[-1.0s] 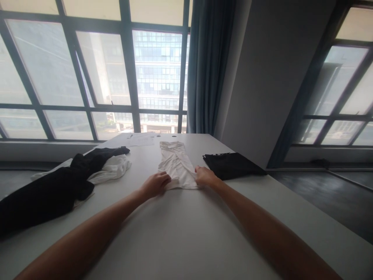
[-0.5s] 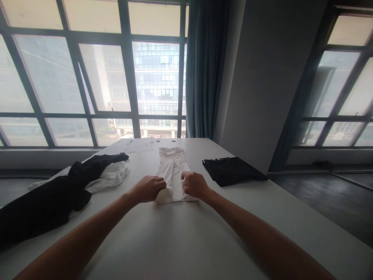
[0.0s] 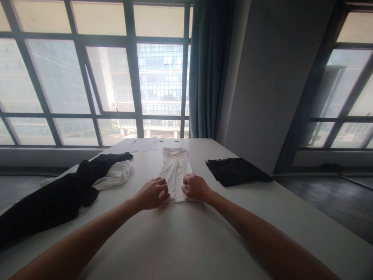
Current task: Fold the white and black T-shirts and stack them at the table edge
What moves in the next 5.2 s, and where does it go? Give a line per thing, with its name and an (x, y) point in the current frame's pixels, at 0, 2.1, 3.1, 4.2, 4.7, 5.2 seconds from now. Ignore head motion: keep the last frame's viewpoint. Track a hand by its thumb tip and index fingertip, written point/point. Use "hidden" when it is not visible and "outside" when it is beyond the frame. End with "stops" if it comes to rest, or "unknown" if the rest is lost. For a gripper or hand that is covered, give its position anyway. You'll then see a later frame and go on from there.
left hand: (169, 193)/(166, 194) (155, 183)/(155, 186) (159, 187)/(157, 191) (166, 203)/(165, 201) (157, 204)/(162, 202) (164, 201)/(164, 199)
right hand: (184, 187)/(185, 186) (165, 166)/(169, 165) (165, 175)/(165, 168) (197, 193)/(194, 194) (205, 201)/(197, 198) (199, 187)/(198, 188)

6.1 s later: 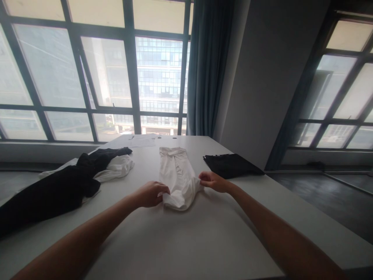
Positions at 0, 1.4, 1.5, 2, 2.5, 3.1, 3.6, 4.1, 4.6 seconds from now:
white T-shirt: (178, 177) (179, 173) (179, 174) (177, 174) (177, 176) (174, 174) (176, 173) (176, 172) (173, 169)
left hand: (163, 196)/(170, 197) (166, 159)/(168, 160) (166, 158)/(169, 158) (167, 169)/(161, 165) (161, 169)/(160, 163) (168, 177)/(163, 170) (172, 181)/(167, 174) (171, 188)/(168, 187) (166, 186)/(167, 183)
right hand: (198, 184)/(199, 183) (193, 156)/(195, 156) (192, 155)/(193, 155) (189, 170)/(190, 164) (193, 170)/(191, 169) (179, 174)/(180, 167) (183, 173)/(186, 168) (185, 173)/(185, 171) (191, 170)/(188, 170)

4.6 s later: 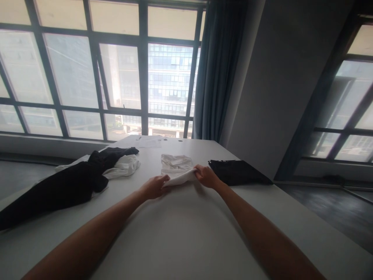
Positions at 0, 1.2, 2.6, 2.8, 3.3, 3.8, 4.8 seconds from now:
white T-shirt: (178, 171) (183, 185) (183, 183) (183, 183) (181, 183) (182, 182) (221, 161)
left hand: (170, 188)/(171, 185) (169, 174)/(169, 167) (184, 183)/(183, 176) (185, 184)/(184, 177) (166, 176)/(160, 171) (178, 192)/(177, 181) (176, 190)/(175, 182)
right hand: (196, 173)/(193, 174) (197, 166)/(198, 162) (185, 180)/(188, 172) (185, 178)/(187, 168) (194, 176)/(200, 175) (191, 179)/(196, 180) (232, 150)/(231, 147)

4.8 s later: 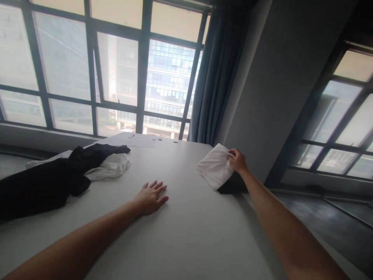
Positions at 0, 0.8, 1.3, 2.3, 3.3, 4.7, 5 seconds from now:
white T-shirt: (216, 166) (228, 174) (229, 170) (227, 174) (216, 162) stops
white T-shirt: (111, 166) (111, 166) (111, 166) (111, 166) (111, 166) (130, 175) (128, 173)
black T-shirt: (54, 178) (54, 178) (54, 178) (54, 178) (54, 178) (63, 189) (64, 189)
right hand: (229, 156)/(228, 152) (210, 162)/(215, 158) (223, 164)/(225, 161) (222, 179)/(232, 178) (211, 163)/(221, 165) (165, 188)/(158, 175) (167, 184)/(164, 184)

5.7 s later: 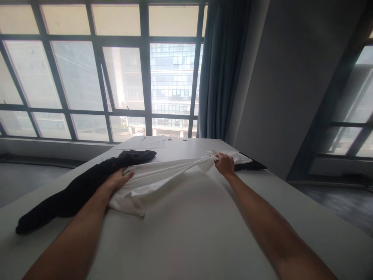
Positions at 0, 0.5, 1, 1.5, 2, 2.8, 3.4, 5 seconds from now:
white T-shirt: (156, 181) (179, 187) (181, 191) (189, 189) (191, 192) (191, 199) (191, 203) (186, 193)
black T-shirt: (80, 191) (80, 192) (87, 182) (92, 176) (81, 184) stops
left hand: (132, 171)/(125, 169) (141, 168)/(135, 167) (146, 167)/(147, 165) (125, 163)/(121, 163) (162, 173)/(165, 164) (165, 176)/(166, 176) (168, 185)/(174, 180) (144, 170)/(140, 171)
right hand: (218, 160)/(215, 157) (237, 160)/(236, 155) (198, 176)/(199, 173) (216, 165)/(217, 168) (209, 165)/(214, 174) (208, 174)/(206, 167) (214, 161)/(213, 160) (233, 169)/(237, 172)

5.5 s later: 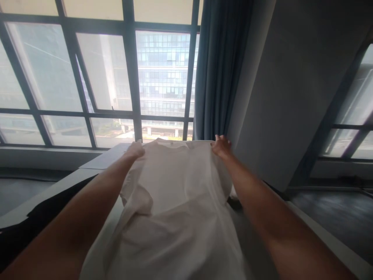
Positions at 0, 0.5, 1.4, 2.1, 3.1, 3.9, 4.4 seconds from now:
white T-shirt: (177, 210) (176, 224) (180, 240) (175, 245) (173, 277) (165, 237) (166, 230)
right hand: (211, 143)/(214, 139) (193, 216)/(194, 210) outside/(231, 273) (239, 266)/(240, 268) outside (192, 196)/(194, 196) (194, 198)/(193, 199)

